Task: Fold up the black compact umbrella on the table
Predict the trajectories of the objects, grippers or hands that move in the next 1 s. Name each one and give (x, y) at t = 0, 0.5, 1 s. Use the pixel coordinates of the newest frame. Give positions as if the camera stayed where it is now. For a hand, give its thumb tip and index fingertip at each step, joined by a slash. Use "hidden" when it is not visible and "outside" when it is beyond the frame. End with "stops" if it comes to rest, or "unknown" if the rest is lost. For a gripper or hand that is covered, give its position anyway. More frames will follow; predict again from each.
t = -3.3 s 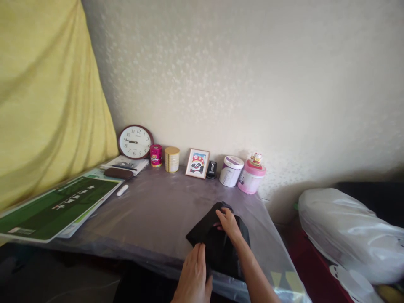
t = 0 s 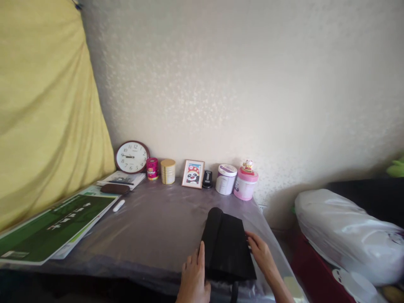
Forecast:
left hand: (201, 286)/(201, 243) (202, 288)/(203, 242) (202, 290)/(205, 255)
right hand: (247, 237)/(241, 235) (233, 231)/(233, 228) unknown

